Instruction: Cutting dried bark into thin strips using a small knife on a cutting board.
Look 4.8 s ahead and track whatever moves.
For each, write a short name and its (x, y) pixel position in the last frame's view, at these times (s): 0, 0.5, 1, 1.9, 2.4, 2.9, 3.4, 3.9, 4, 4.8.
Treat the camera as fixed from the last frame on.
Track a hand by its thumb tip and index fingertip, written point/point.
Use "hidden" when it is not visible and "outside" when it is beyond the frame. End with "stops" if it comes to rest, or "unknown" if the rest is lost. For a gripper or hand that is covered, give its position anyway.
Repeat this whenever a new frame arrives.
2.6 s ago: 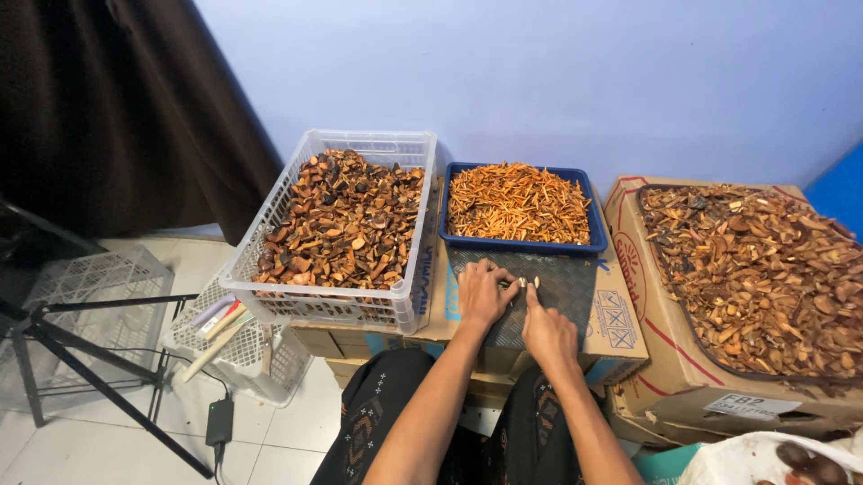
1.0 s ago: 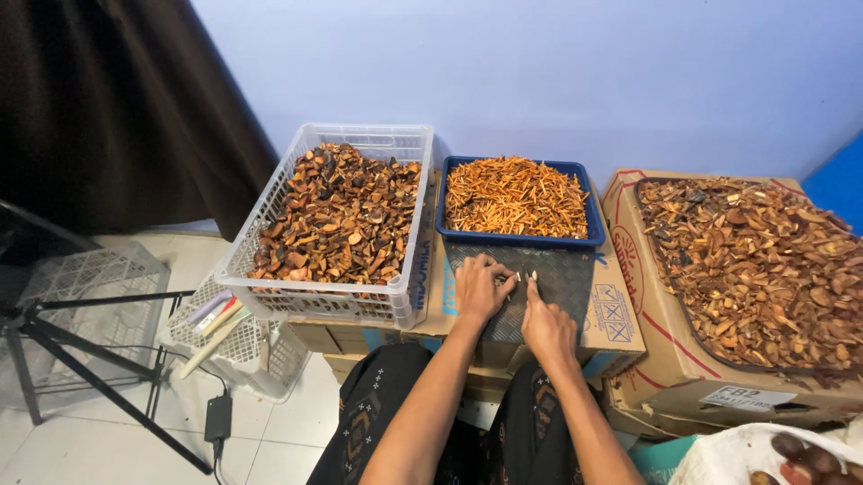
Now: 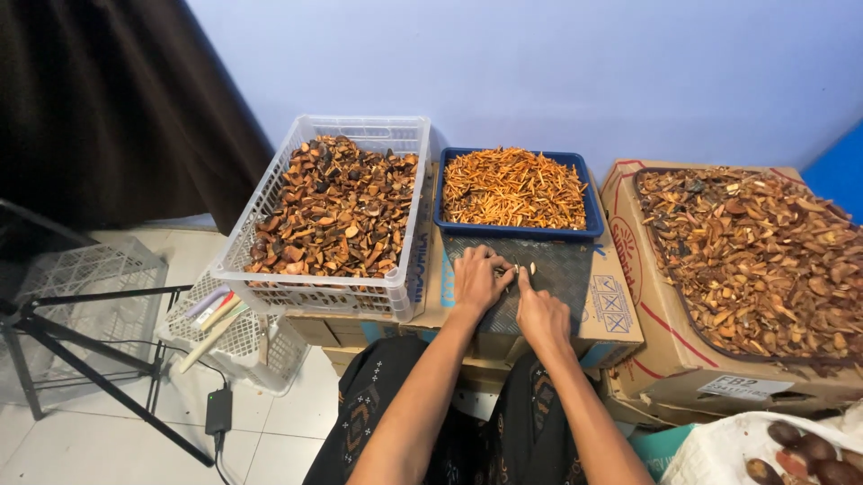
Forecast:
small knife with green handle: (520, 271) (524, 271) (522, 270) (524, 284) (525, 294) (526, 292) (511, 284) (520, 278) (506, 283) (538, 268)
left hand: (513, 273)/(509, 271) (506, 273)/(509, 272) (500, 272)/(507, 273) (499, 273)/(507, 274) (514, 276)/(513, 264) (511, 266)/(500, 250) (478, 252)/(480, 239) (480, 254)/(479, 241) (481, 255)/(480, 243) (502, 267)/(504, 262)
right hand: (526, 297)/(520, 272) (527, 299)/(523, 275) (526, 299)/(521, 274) (529, 321)/(526, 289) (528, 323)/(523, 302) (534, 321)/(533, 299) (512, 306)/(512, 291) (522, 302)/(526, 288) (510, 305)/(509, 289) (539, 282)/(541, 269)

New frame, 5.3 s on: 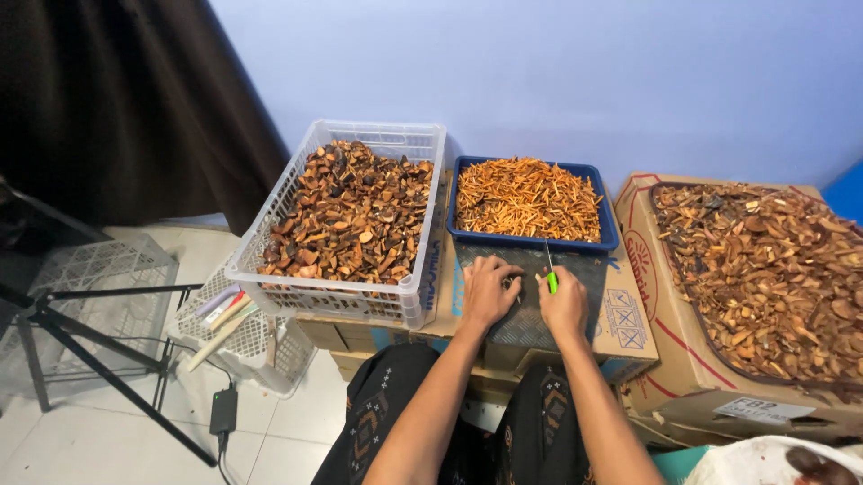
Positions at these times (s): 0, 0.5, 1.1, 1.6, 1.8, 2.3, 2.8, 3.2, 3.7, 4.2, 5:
small knife with green handle: (550, 269) (540, 274) (555, 293) (538, 282) (533, 284) (531, 284) (529, 284) (527, 283) (524, 281) (542, 280) (537, 287)
pale slice of dried bark: (536, 278) (526, 279) (521, 278) (520, 278) (522, 279) (523, 281) (522, 281) (521, 280) (519, 284) (523, 280) (526, 279)
right hand: (544, 281)/(547, 273) (535, 286)/(538, 278) (550, 304)/(553, 291) (541, 316)/(538, 283) (541, 316)/(533, 286) (541, 315)/(533, 285) (539, 317)/(528, 286) (538, 316)/(527, 287) (535, 310)/(525, 283) (542, 306)/(539, 282) (540, 319)/(534, 291)

